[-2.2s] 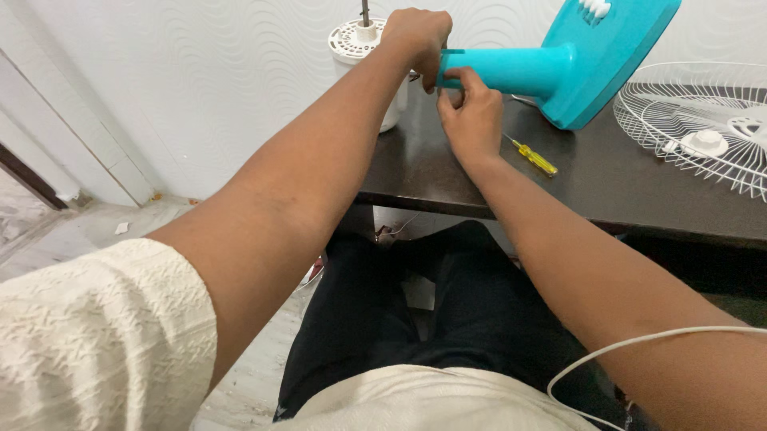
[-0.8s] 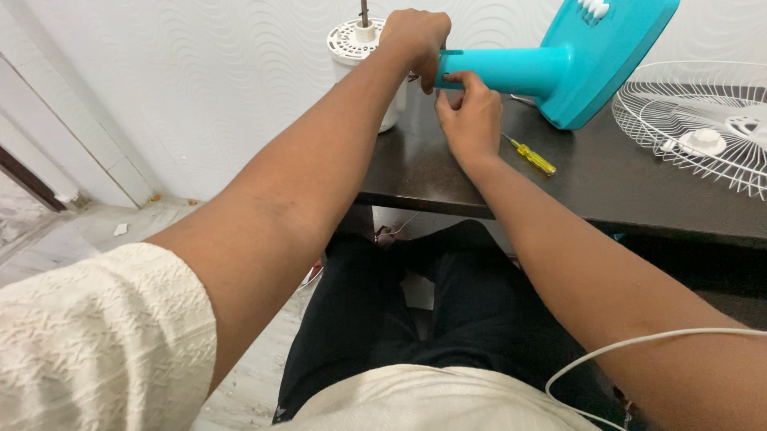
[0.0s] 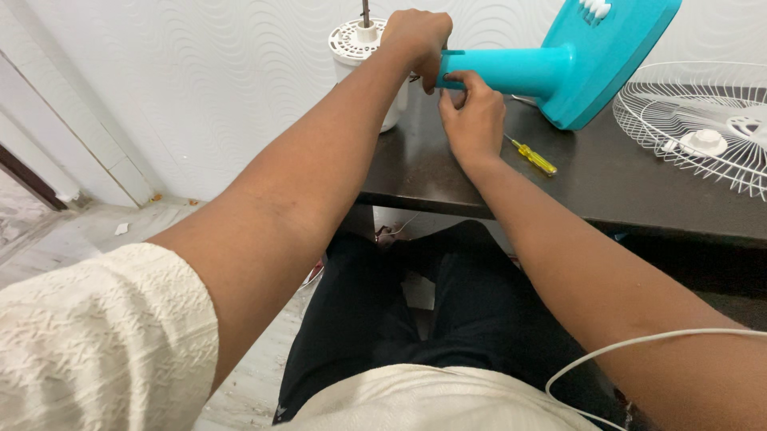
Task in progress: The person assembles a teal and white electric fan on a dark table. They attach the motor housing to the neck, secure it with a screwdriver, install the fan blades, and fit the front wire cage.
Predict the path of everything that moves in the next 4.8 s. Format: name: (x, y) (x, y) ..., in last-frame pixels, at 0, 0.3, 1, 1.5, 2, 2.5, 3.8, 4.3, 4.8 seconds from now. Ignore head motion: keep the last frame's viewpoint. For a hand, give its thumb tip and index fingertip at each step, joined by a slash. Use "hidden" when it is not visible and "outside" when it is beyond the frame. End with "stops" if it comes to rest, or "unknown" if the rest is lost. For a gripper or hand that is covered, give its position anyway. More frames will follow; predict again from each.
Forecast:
yellow screwdriver: (531, 156) (531, 156) (531, 156) (531, 156) (531, 156) (531, 156) (470, 40) (462, 42) (457, 42)
left hand: (419, 91)/(427, 62) (423, 93)/(431, 61) (434, 66)/(438, 58) (428, 80)/(439, 62) (418, 102)/(410, 48) (425, 106)/(398, 69) (445, 114)/(426, 92) stops
right hand: (443, 94)/(450, 80) (453, 74)/(464, 104) (503, 42)/(481, 69) (496, 46)/(476, 63) (505, 62)/(493, 69) (505, 63)/(494, 69) (474, 32)/(476, 26) (459, 42)/(464, 32) (456, 14)/(453, 12)

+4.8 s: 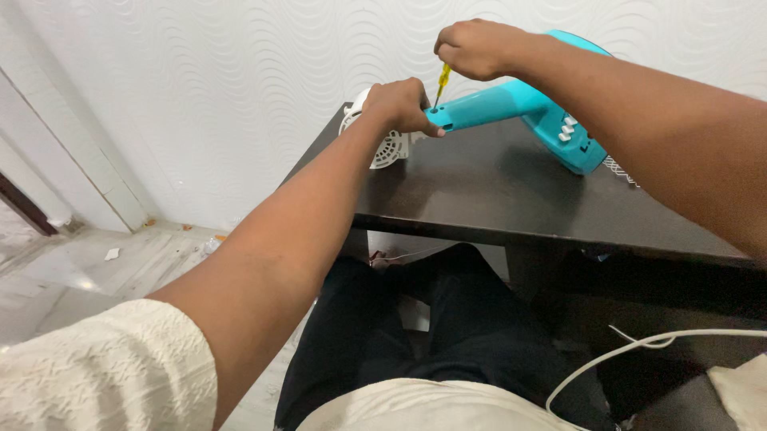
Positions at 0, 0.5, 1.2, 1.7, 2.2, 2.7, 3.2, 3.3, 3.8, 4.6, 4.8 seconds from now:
right hand: (443, 51)/(441, 48) (428, 50)/(437, 45) (434, 49)/(439, 46) (427, 54)/(449, 45) (431, 48)/(431, 40) (427, 49)/(449, 49) (442, 57)/(439, 43) (441, 56)/(445, 47) (432, 50)/(445, 40) (432, 51)/(444, 40) (431, 57)/(442, 45)

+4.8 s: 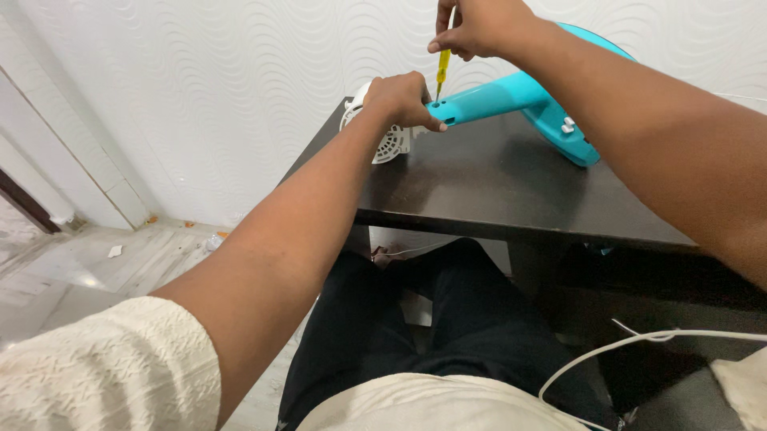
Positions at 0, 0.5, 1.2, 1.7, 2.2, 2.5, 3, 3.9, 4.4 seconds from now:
yellow screwdriver: (443, 62) (439, 65) (442, 65) (439, 63) (442, 68) (451, 66) (442, 64) (442, 62) (510, 177)
left hand: (439, 136)/(419, 115) (438, 136)/(419, 117) (438, 136)/(419, 116) (439, 136)/(420, 118) (438, 136)/(419, 118) (440, 135)/(420, 114) (424, 145)/(424, 110) (425, 144)/(426, 110) (422, 130)/(427, 108)
right hand: (436, 48)/(447, 36) (432, 45)/(454, 39) (441, 54)/(445, 42) (427, 48)/(457, 40) (439, 40)/(464, 43) (442, 35)/(457, 37) (446, 47)/(446, 39) (434, 41)/(454, 40) (516, 127)/(499, 113)

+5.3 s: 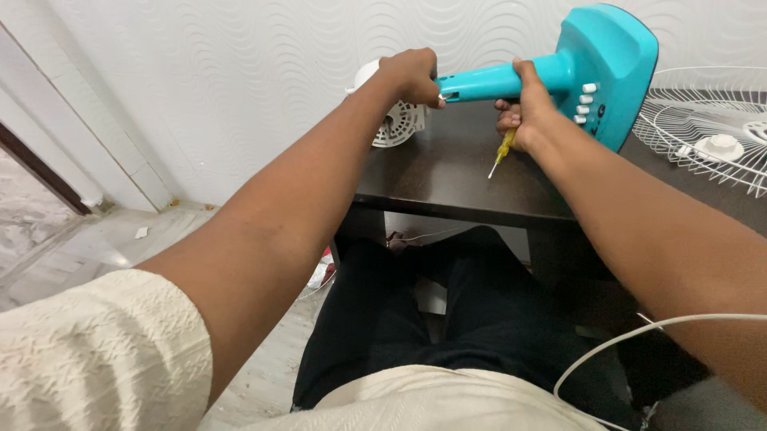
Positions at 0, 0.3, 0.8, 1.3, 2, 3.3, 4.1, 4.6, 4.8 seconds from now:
left hand: (438, 109)/(428, 86) (437, 108)/(426, 91) (382, 44)/(370, 37) (389, 91)/(371, 69) (392, 93)/(371, 72) (400, 103)/(368, 71) (395, 95)/(370, 71) (392, 125)/(415, 96) (395, 93)/(398, 78)
right hand: (516, 59)/(509, 91) (516, 59)/(511, 90) (517, 59)/(512, 92) (525, 60)/(520, 91) (529, 61)/(524, 94) (513, 70)/(514, 91) (515, 71)/(515, 91) (514, 76)/(521, 90) (520, 65)/(510, 77)

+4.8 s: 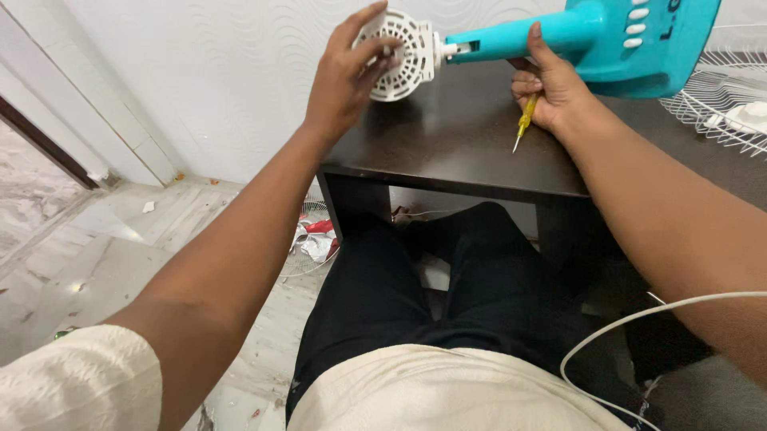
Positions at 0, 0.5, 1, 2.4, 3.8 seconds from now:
teal fan stand with white motor housing: (551, 32) (547, 30) (539, 16) (538, 45) (550, 37)
yellow screwdriver: (526, 117) (519, 116) (520, 110) (500, 121) (511, 108)
left hand: (397, 63)/(399, 46) outside/(365, 6) outside/(370, 9) (405, 9)/outside (508, 98)/(484, 98)
right hand: (537, 27)/(525, 42) (537, 21)/(522, 36) (530, 24)/(538, 43) (533, 17)/(507, 48) (611, 67)/(562, 81)

